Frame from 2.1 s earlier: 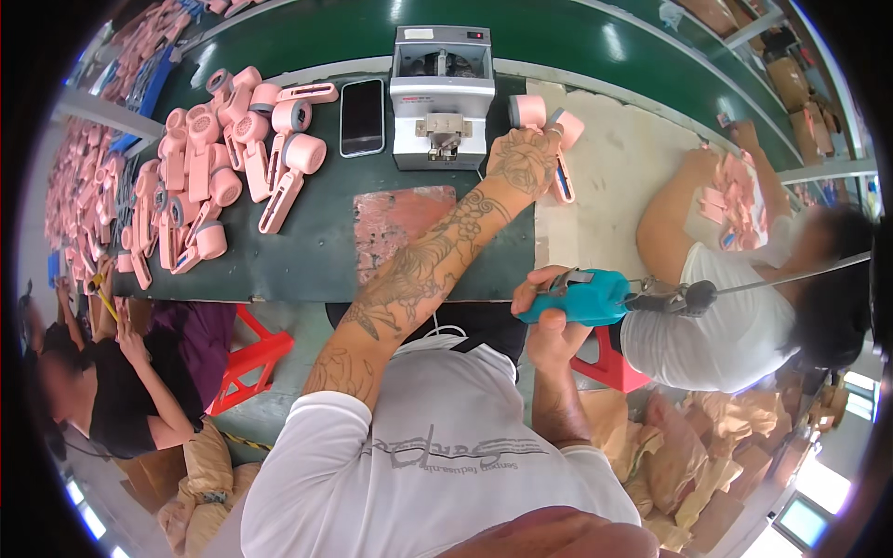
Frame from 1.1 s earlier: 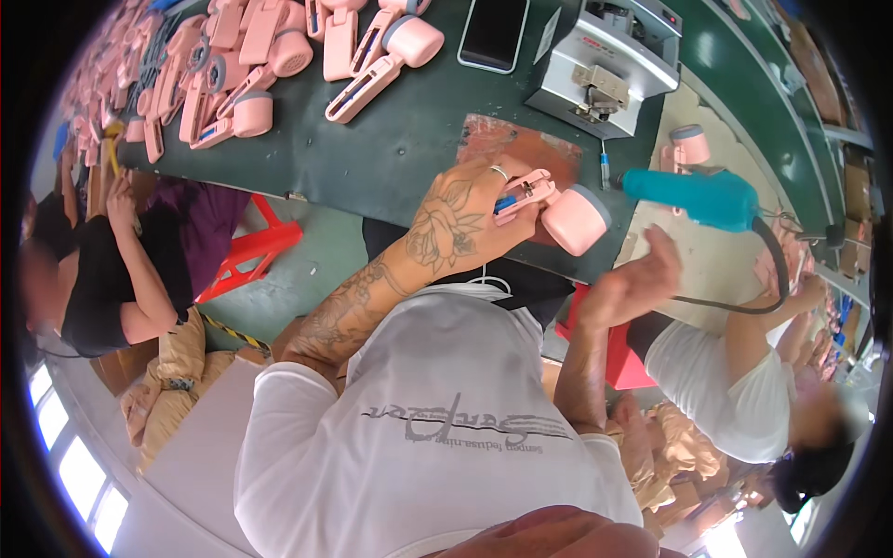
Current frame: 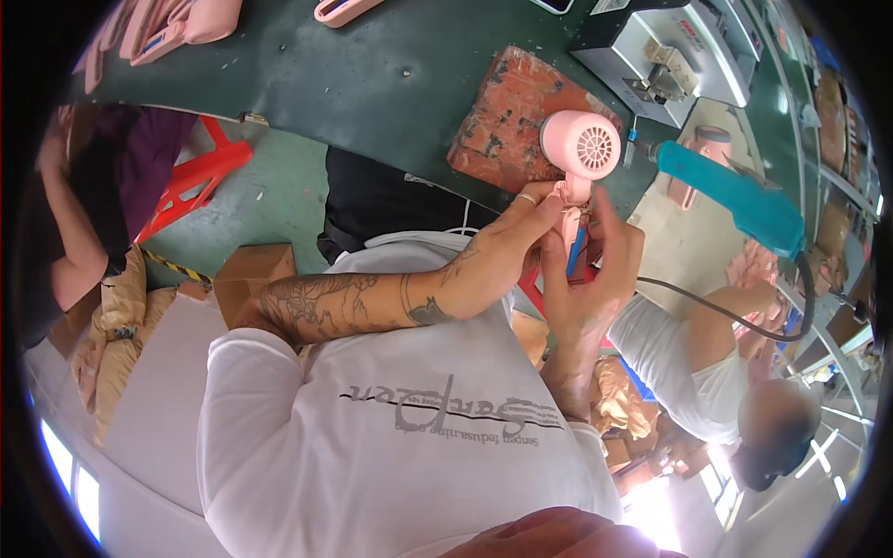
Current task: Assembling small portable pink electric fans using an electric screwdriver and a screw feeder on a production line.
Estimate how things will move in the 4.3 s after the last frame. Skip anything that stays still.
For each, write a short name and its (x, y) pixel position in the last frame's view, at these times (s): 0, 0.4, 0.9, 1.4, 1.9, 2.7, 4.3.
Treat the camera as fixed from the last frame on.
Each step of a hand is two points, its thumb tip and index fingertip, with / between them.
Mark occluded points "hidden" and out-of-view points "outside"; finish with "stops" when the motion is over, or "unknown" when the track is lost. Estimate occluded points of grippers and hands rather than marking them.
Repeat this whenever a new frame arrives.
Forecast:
pink handheld fan: (575, 188) (569, 190) (559, 193) (562, 185) (560, 192) (555, 174) (552, 152)
pink fan handle cover: (571, 234) (618, 279) (626, 180) (601, 242) (561, 271) (619, 233) (563, 211)
left hand: (550, 196)/(577, 199) (558, 190)/(581, 195) (564, 214)/(566, 208) (558, 187)/(567, 192) (551, 211)/(565, 197) (552, 184)/(567, 180) (551, 161)/(573, 150)
right hand: (548, 235)/(593, 203) (638, 283)/(631, 253) (607, 188)/(615, 161) (576, 229)/(590, 206) (554, 249)/(577, 216) (596, 250)/(626, 209) (501, 254)/(548, 227)

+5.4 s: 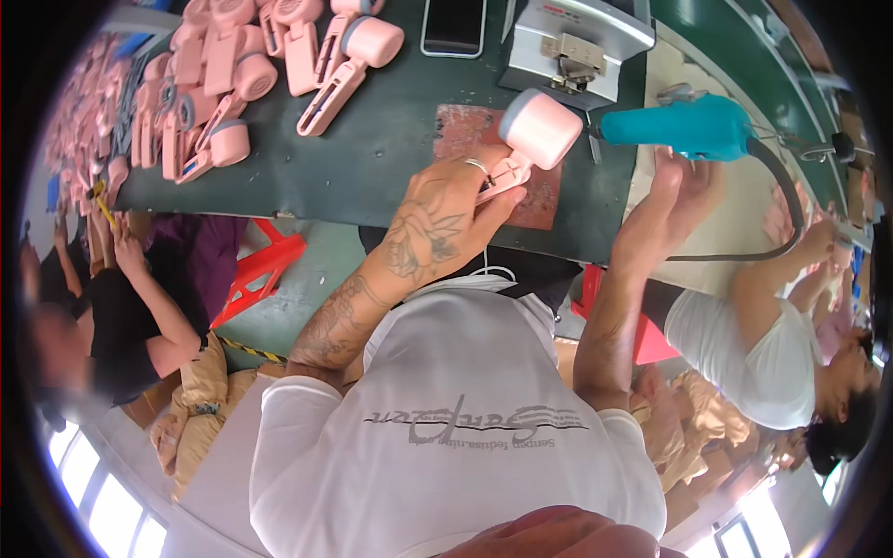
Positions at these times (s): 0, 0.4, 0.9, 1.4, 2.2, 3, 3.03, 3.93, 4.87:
teal electric screwdriver: (677, 128) (704, 174) (747, 199) (682, 57) (689, 114) (672, 103) (672, 101) (702, 144) (671, 140)
pink handheld fan: (516, 156) (546, 167) (565, 166) (564, 153) stops
left hand: (514, 195)/(506, 162) (529, 192)/(535, 160) (556, 178)/(561, 147) (556, 175)/(555, 134) (554, 177)/(548, 139) (553, 175)/(549, 137) (552, 175)/(548, 137) (543, 157)/(558, 129) (541, 157)/(555, 126)
right hand: (664, 162)/(700, 143) (693, 168)/(694, 132) (782, 214)/(705, 128) (653, 27)/(618, 20) (672, 91)/(628, 73) (646, 82)/(611, 85) (647, 81)/(610, 82) (699, 124)/(637, 90) (617, 128)/(606, 125)

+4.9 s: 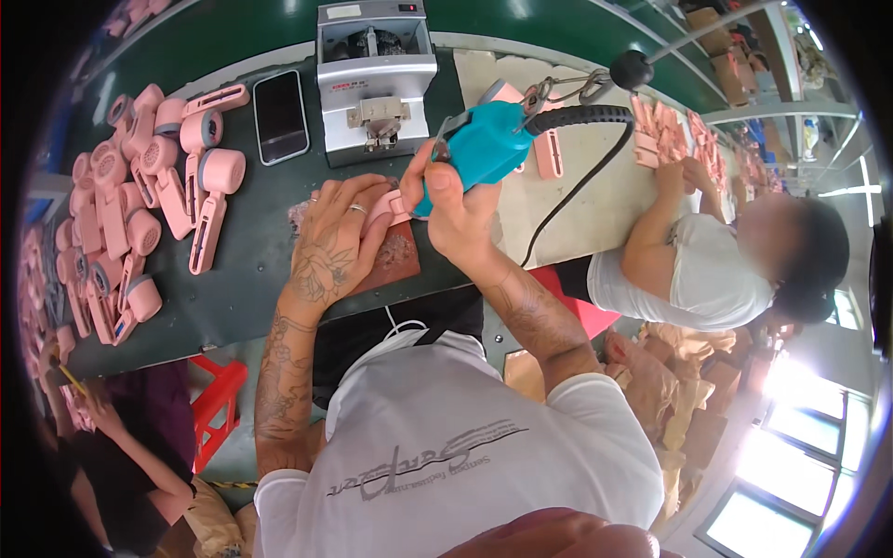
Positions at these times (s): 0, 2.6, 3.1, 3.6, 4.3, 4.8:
teal electric screwdriver: (477, 151) (582, 243) (566, 239) (553, 235) (576, 246) (595, 254)
pink handheld fan: (547, 144) (547, 144) (547, 144) (547, 144) (547, 144) (506, 127)
right hand: (418, 170)/(414, 170) (570, 265)/(534, 218) (562, 302)/(546, 274) (529, 236)/(523, 216) (567, 267)/(535, 221) (583, 268)/(563, 227)

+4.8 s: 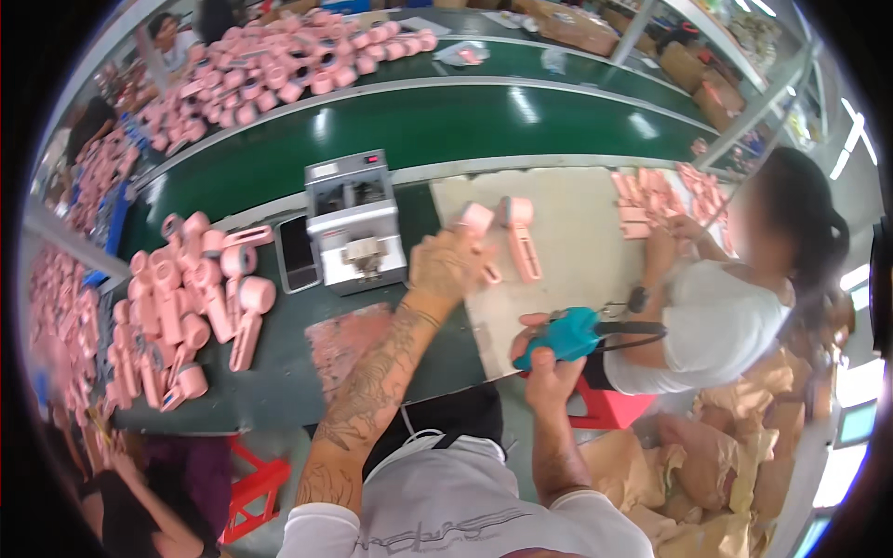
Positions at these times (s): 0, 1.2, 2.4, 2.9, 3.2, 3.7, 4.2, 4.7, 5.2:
teal electric screwdriver: (561, 338) (502, 293) (413, 242) (398, 265) (404, 251) (402, 231) (420, 204) (395, 211) (416, 268)
pink handheld fan: (477, 240) (402, 327) (388, 320) (371, 327) (381, 322) (387, 319) (394, 310) (390, 320) (390, 316)
left hand: (498, 259)/(462, 242) (395, 347)/(388, 328) (388, 335)/(379, 306) (382, 340)/(366, 321) (388, 338)/(370, 315) (382, 336)/(373, 308) (384, 328)/(383, 304) (375, 329)/(379, 307) (376, 329)/(378, 307)
right hand: (541, 352)/(534, 320) (491, 303)/(467, 282) (376, 252)/(377, 245) (363, 288)/(370, 284) (364, 272)/(367, 271) (363, 245)/(367, 234) (384, 213)/(381, 211) (366, 220)/(366, 223) (394, 285)/(386, 263)

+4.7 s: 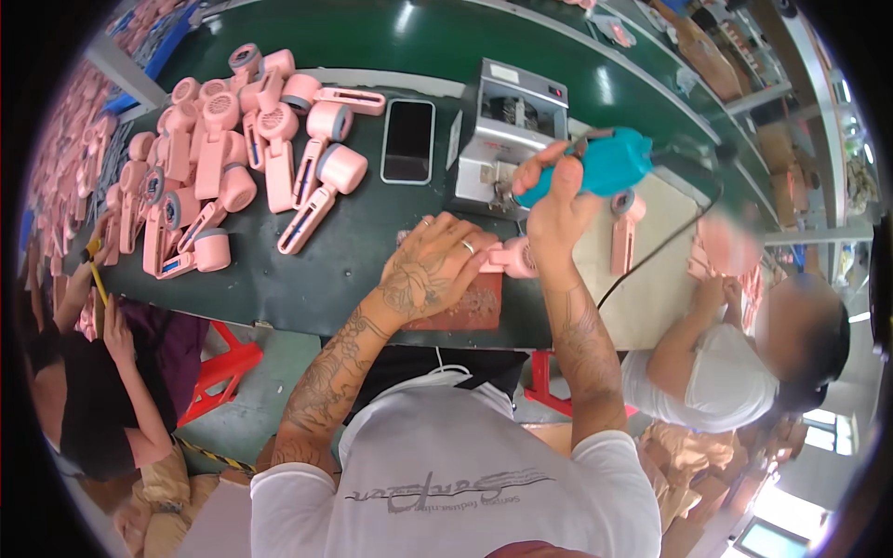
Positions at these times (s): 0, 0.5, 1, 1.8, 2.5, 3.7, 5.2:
teal electric screwdriver: (593, 166) (606, 239) (568, 248) (620, 313) (623, 332) (658, 275) (578, 216)
pink handheld fan: (624, 229) (624, 229) (624, 229) (624, 229) (624, 229) (505, 265) (493, 259)
left hand: (479, 261)/(491, 239) (481, 261)/(489, 238) (476, 263)/(482, 239) (117, 218)/(108, 212) (461, 204)/(469, 157) (494, 273)/(500, 255) (490, 276)/(478, 249)
right hand: (564, 157)/(545, 155) (594, 250)/(553, 209) (531, 250)/(517, 241) (602, 323)/(581, 287) (609, 343)/(580, 298) (655, 283)/(608, 234) (546, 211)/(529, 212)

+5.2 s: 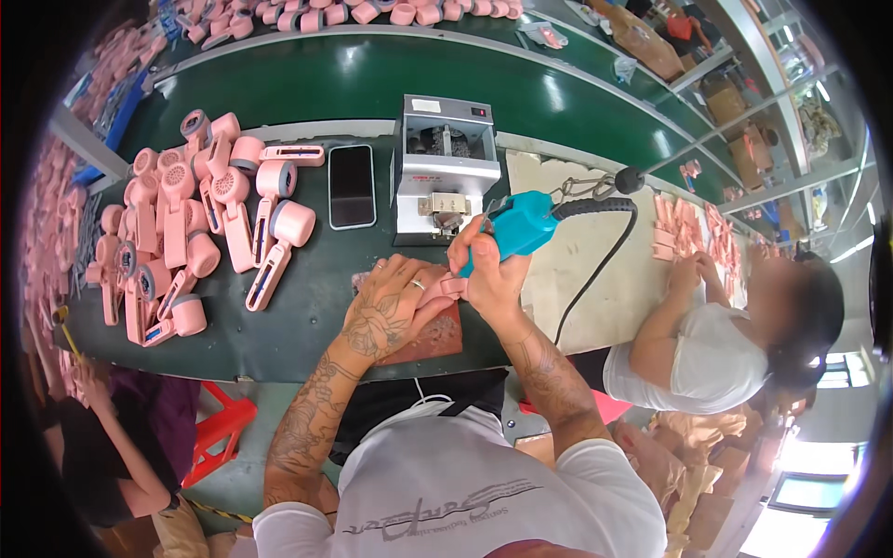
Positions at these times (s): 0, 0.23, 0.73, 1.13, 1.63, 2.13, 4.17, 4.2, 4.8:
teal electric screwdriver: (512, 232) (516, 221) (536, 207) (544, 200) (538, 202) (534, 198) (540, 250) (540, 249) (514, 258)
left hand: (444, 304)/(429, 280) (439, 303)/(431, 276) (439, 303)/(441, 271) (439, 300)/(443, 269) (439, 300)/(443, 269) (439, 300)/(444, 269) (434, 296)/(440, 269) stops
right hand: (477, 233)/(467, 236) (479, 224)/(466, 220) (504, 207)/(481, 193) (513, 200)/(488, 187) (509, 202)/(483, 188) (504, 198)/(478, 186) (511, 260)/(486, 235) (510, 260)/(485, 235) (466, 269)/(462, 264)

